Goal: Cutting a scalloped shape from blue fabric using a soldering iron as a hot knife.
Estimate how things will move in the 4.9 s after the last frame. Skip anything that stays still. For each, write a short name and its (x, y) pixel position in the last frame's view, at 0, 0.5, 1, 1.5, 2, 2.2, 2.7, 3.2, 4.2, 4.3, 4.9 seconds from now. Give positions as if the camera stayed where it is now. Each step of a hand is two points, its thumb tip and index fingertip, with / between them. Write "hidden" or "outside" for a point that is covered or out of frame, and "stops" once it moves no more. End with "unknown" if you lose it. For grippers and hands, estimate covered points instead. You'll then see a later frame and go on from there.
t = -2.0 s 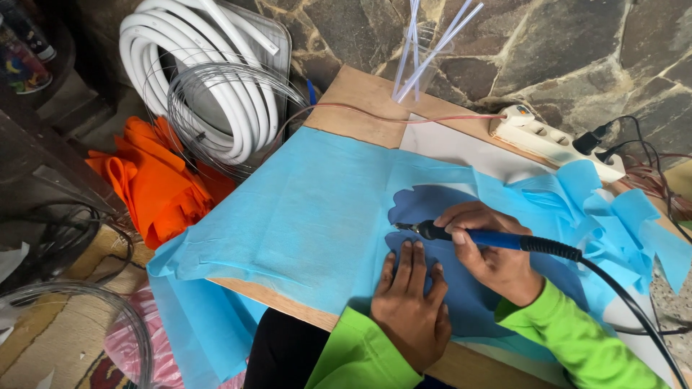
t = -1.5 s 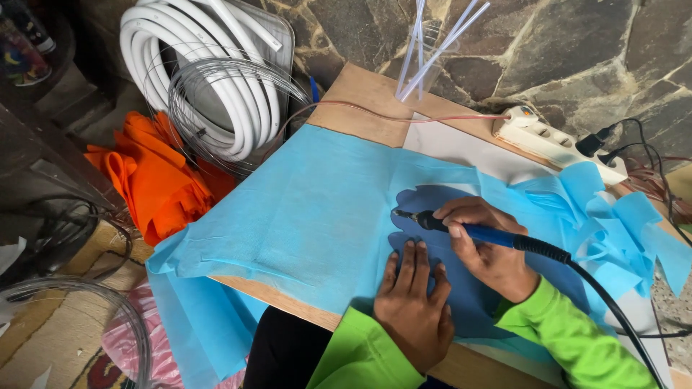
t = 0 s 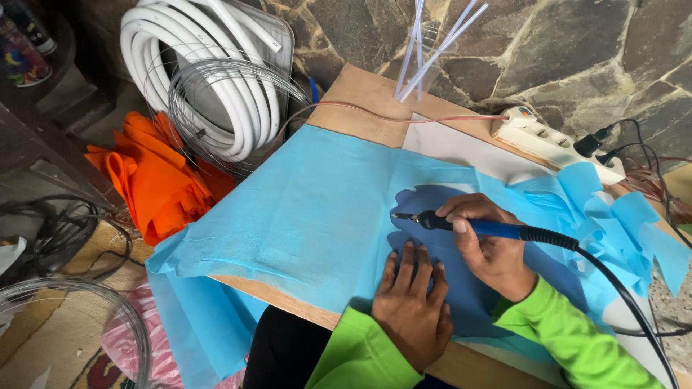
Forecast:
blue and black soldering iron: (489, 228) (503, 230) (505, 232) (501, 234) (497, 233) (496, 231) (508, 224) (497, 231) (496, 238) stops
left hand: (448, 311)/(440, 265) (448, 311)/(443, 274) (448, 312)/(443, 274) (448, 309)/(442, 273) (447, 307)/(442, 273) (448, 307)/(442, 273) (447, 310)/(443, 273) (446, 309)/(442, 273) (447, 324)/(442, 273) (445, 325)/(443, 280) (447, 316)/(441, 277)
right hand: (458, 220)/(453, 219) (470, 223)/(465, 226) (471, 224)/(466, 228) (468, 227)/(463, 230) (463, 227)/(458, 230) (463, 226)/(458, 227) (474, 218)/(469, 223) (466, 223)/(461, 226) (464, 231)/(459, 233) (463, 232)/(459, 234) (462, 237)/(458, 237)

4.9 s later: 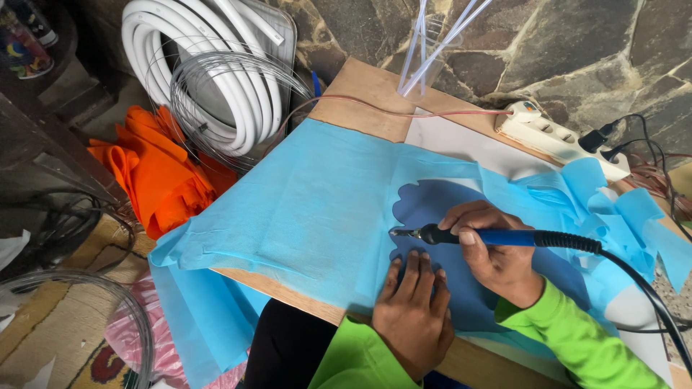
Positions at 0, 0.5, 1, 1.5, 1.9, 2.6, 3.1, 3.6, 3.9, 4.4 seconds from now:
blue and black soldering iron: (498, 237) (500, 242) (505, 246) (502, 253) (493, 252) (507, 245) (498, 259) (503, 258) stops
right hand: (464, 231)/(460, 232) (465, 235)/(462, 235) (467, 238)/(467, 240) (463, 244)/(463, 245) (457, 243)/(456, 243) (471, 237)/(468, 243) (458, 250)/(461, 250) (465, 246)/(464, 249) stops

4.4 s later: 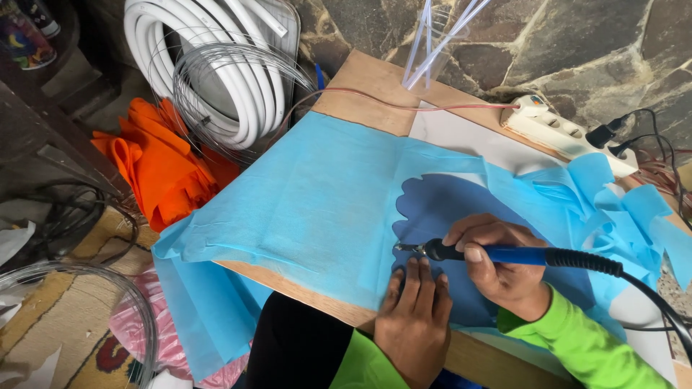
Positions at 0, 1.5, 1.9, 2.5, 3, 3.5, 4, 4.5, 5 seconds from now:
blue and black soldering iron: (509, 254) (505, 271) (509, 257) (510, 261) (515, 262) (514, 266) (514, 271) (517, 273) (518, 256)
left hand: (446, 295)/(442, 278) (442, 299)/(441, 285) (442, 299)/(441, 287) (442, 300)/(440, 284) (442, 300)/(439, 289) (439, 303)/(441, 291) (444, 304)/(443, 294) stops
right hand: (469, 245)/(467, 248) (463, 260)/(465, 259) (467, 247)/(468, 248) (468, 252)/(470, 253) (472, 254)/(473, 259) (472, 257)/(470, 260) (470, 262)/(467, 265) (471, 264)/(469, 267) (474, 250)/(477, 253)

